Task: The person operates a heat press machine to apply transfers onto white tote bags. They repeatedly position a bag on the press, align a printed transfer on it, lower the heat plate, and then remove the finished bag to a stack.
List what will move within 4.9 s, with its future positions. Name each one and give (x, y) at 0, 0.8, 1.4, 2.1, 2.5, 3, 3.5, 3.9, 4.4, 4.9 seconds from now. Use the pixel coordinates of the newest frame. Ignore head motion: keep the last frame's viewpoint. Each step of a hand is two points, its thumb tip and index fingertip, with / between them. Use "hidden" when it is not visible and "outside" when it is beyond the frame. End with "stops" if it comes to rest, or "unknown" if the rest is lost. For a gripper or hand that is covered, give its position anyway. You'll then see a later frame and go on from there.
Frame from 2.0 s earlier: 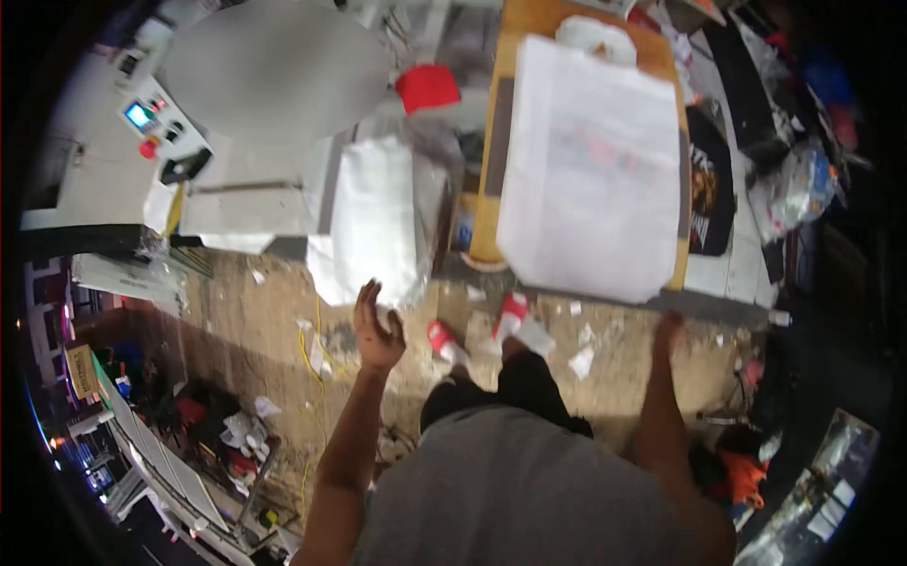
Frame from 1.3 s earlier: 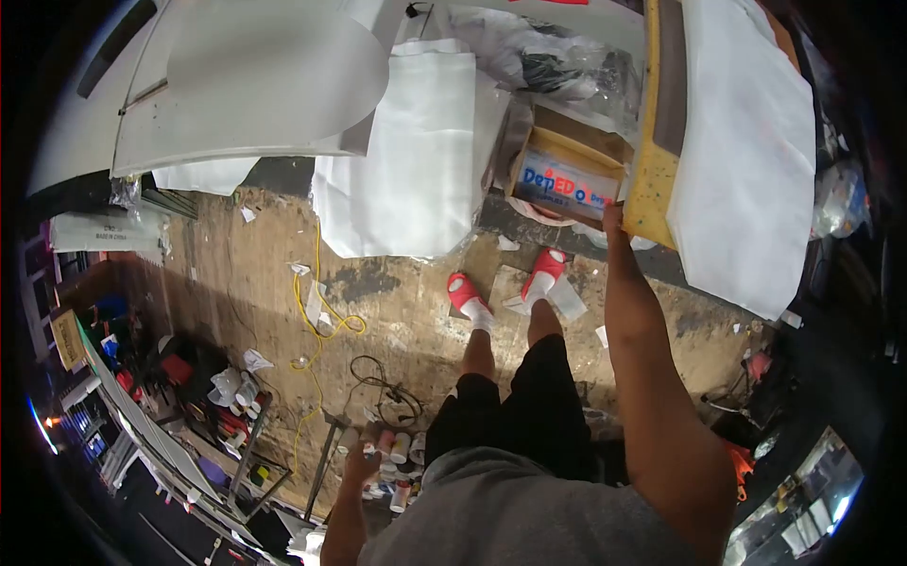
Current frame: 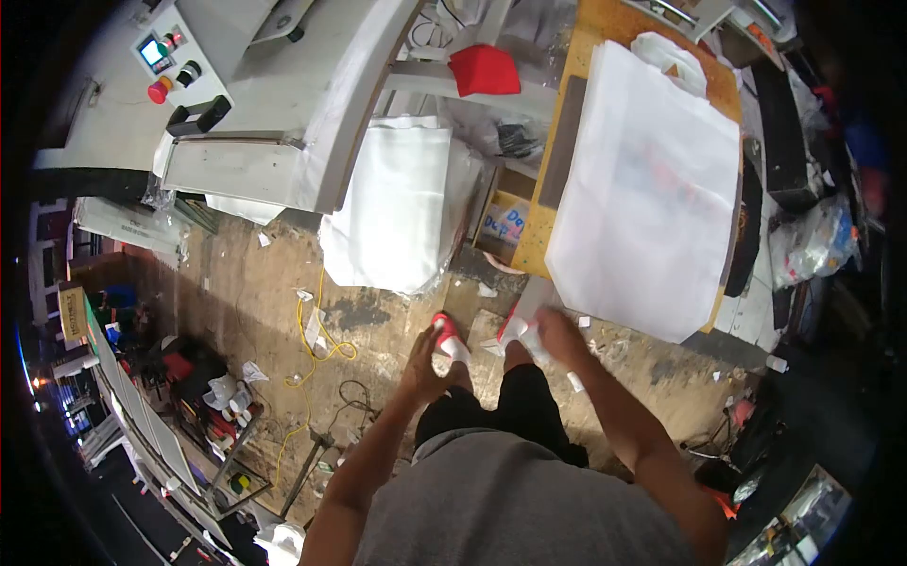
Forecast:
DepED logo transfer sheet: (526, 311) (697, 198) (679, 186) (663, 184) (663, 184) (663, 184) (663, 184) (663, 184) hidden hidden
heat press head with control panel: (255, 92) (255, 92) (255, 92) (255, 92) (255, 92) (279, 19) outside (574, 56) (702, 127) (702, 127)
left hand: (461, 369)/(441, 327) (638, 158)/(625, 123) (633, 196)/(638, 167) (560, 148)/(569, 116) (207, 126)/(182, 118) (225, 109)/(207, 109) (400, 100)/(357, 108) (677, 213)/(662, 203) (656, 309)/(688, 296) (234, 196)/(255, 196)
right hand: (541, 322)/(543, 309) (737, 220)/(753, 208) (711, 241)/(723, 223) (760, 266)/(772, 257) (750, 330)/(753, 329) (733, 343)/(735, 341) (699, 330)/(698, 330) (630, 369)/(629, 371) (622, 380)/(628, 376) (582, 370)/(583, 376)

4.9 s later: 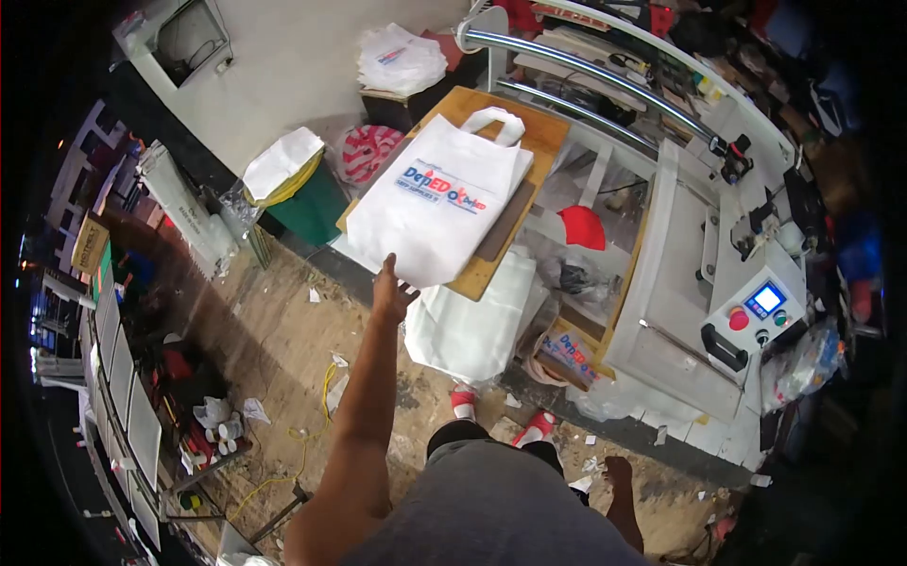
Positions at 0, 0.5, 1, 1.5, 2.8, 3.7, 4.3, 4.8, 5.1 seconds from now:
white tote bag: (437, 195) (440, 193) (398, 266) (316, 468) outside outside hidden hidden hidden
white tote bag: (465, 323) (465, 323) (465, 323) (465, 323) (465, 323) (466, 325) (347, 343) (337, 130) (444, 180)
left hand: (391, 254)/(396, 261) (394, 239)/(400, 231) (343, 325)/(348, 299) (288, 533)/(283, 511) outside (368, 487)/(365, 487) (249, 353)/(288, 356) (242, 182)/(280, 173) (384, 175)/(379, 153)
right hand: (604, 460)/(603, 465) (718, 400)/(725, 402) (712, 345)/(733, 343) (546, 480)/(550, 470) (473, 500)/(480, 495) (498, 347)/(505, 343) (386, 365)/(381, 361) (402, 172)/(407, 169) (487, 234)/(499, 230)

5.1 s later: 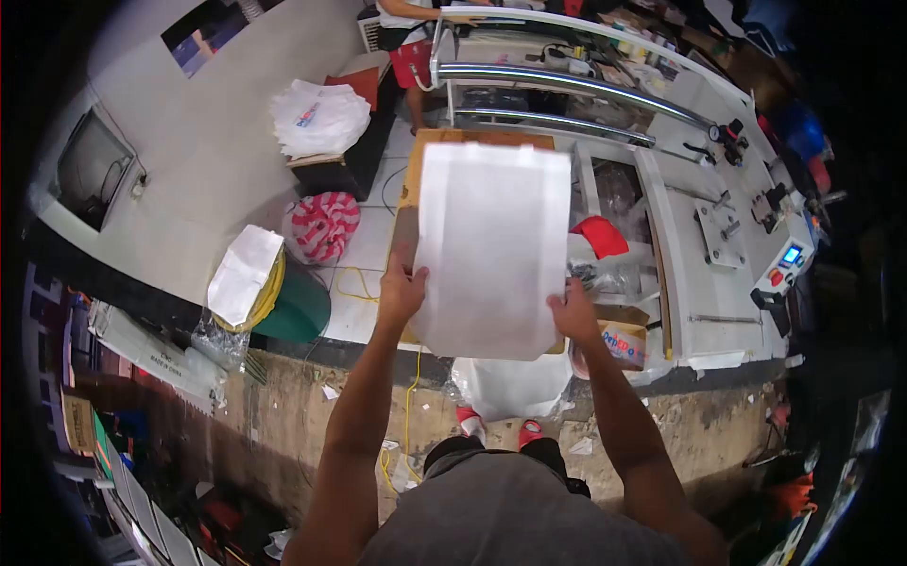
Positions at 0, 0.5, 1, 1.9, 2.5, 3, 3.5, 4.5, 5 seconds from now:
white tote bag: (490, 249) (478, 262) (479, 259) (473, 247) (478, 264) stops
DepED logo transfer sheet: (621, 345) (621, 345) (621, 345) (621, 345) (621, 345) (621, 345) (621, 345) (596, 381) (482, 257)
left hand: (422, 267)/(403, 242) (412, 270)/(411, 257) (475, 255)/(473, 228) (479, 256)/(475, 223) (450, 261)/(446, 236) (414, 290)/(402, 279) (389, 290)/(382, 285) (565, 369)/(560, 329) (432, 254)/(421, 241)
right hand: (555, 290)/(562, 280) (542, 297)/(547, 286) (494, 240)/(503, 220) (487, 142)/(479, 125) (519, 268)/(529, 246) (534, 298)/(541, 281) (604, 328)/(607, 322) (657, 373)/(663, 363) (535, 250)/(538, 246)

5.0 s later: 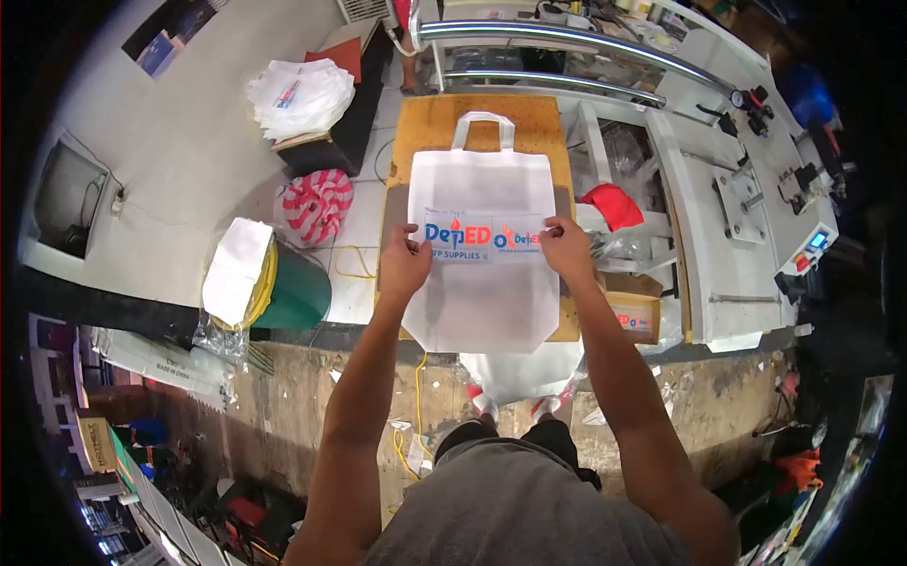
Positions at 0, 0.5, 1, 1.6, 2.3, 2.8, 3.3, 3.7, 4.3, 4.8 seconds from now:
heat press head with control panel: (751, 215) (751, 215) (751, 215) (751, 215) (757, 208) (686, 186) (532, 173) (482, 201) stops
left hand: (427, 241)/(414, 227) (431, 265)/(428, 247) (410, 267)/(407, 252) (392, 430)/(390, 432) (447, 456)/(443, 457) (480, 466)/(480, 467) (490, 494)/(489, 500) (486, 520)/(489, 521) (532, 528)/(528, 527) (600, 534)/(596, 536)
right hand: (544, 230)/(547, 224) (529, 263)/(535, 247) (544, 264)/(552, 245) (782, 298)/(793, 299) (783, 278)/(789, 287) (745, 291)/(745, 284) (614, 321)/(616, 284) (600, 359)/(599, 337) (662, 340)/(664, 341) (581, 340)/(589, 335)

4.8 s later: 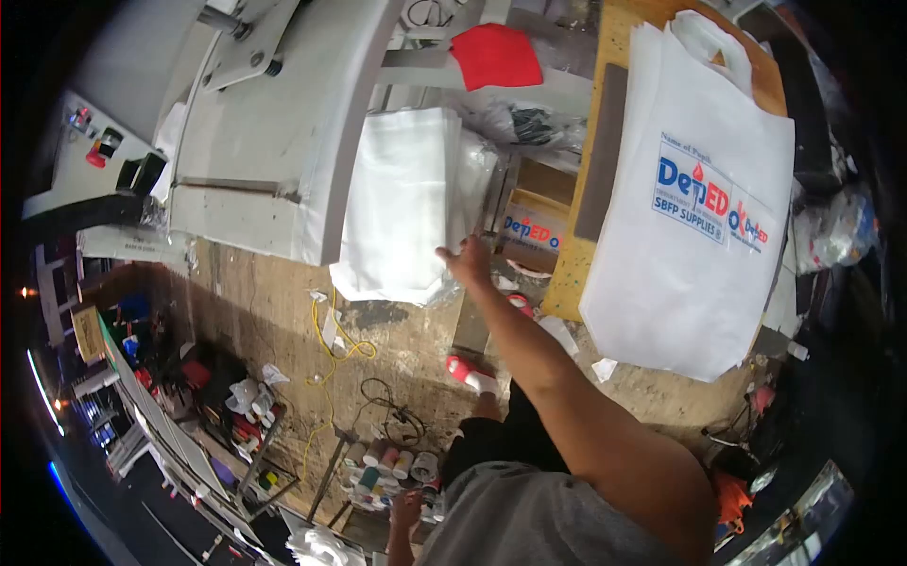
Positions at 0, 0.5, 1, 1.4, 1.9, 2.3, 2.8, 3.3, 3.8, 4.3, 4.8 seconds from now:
white tote bag: (694, 205) (694, 205) (694, 205) (704, 221) (552, 414) (371, 518) outside outside outside (329, 560) (329, 560)
DepED logo transfer sheet: (709, 195) (709, 195) (709, 195) (724, 242) (555, 451) outside outside outside outside stops
left hand: (419, 490)/(418, 488) (433, 494)/(433, 492) (413, 480)/(413, 476) (480, 460)/(474, 433) (465, 511)/(451, 490) (350, 562)/(343, 554) outside outside outside outside (371, 565)/(345, 562)
right hand: (443, 245)/(463, 241) (452, 248)/(458, 246) (622, 369)/(615, 346) (671, 380)/(673, 364) (623, 451)/(623, 443) (588, 425)/(593, 417) (443, 488)/(443, 482) (466, 486)/(469, 484) (460, 494)/(464, 490) (455, 488)/(460, 483) (516, 395)/(528, 386)

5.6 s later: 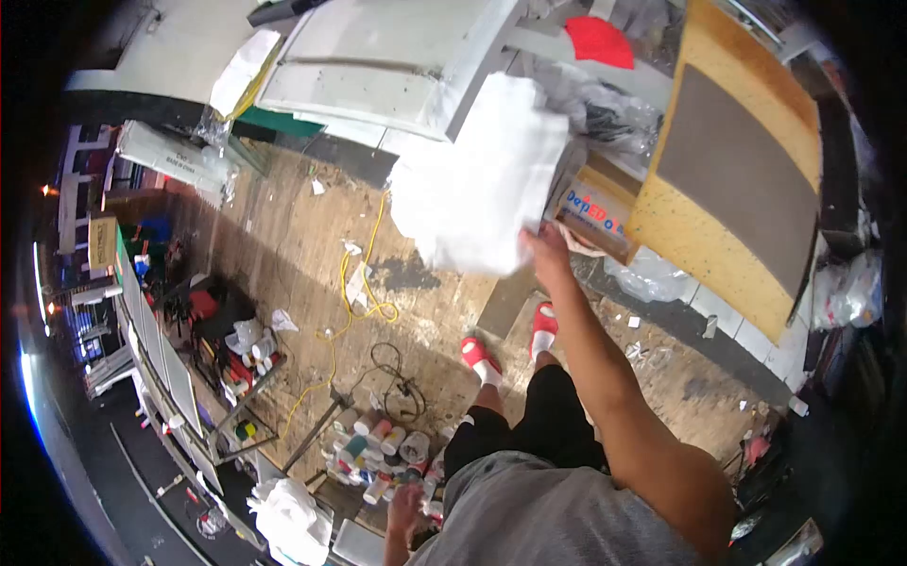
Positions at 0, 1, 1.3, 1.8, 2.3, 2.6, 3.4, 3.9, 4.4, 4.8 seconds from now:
white tote bag: (475, 177) hidden (765, 196) (767, 205) (770, 203) (770, 203) (750, 199) (745, 199) (738, 192) (738, 192)

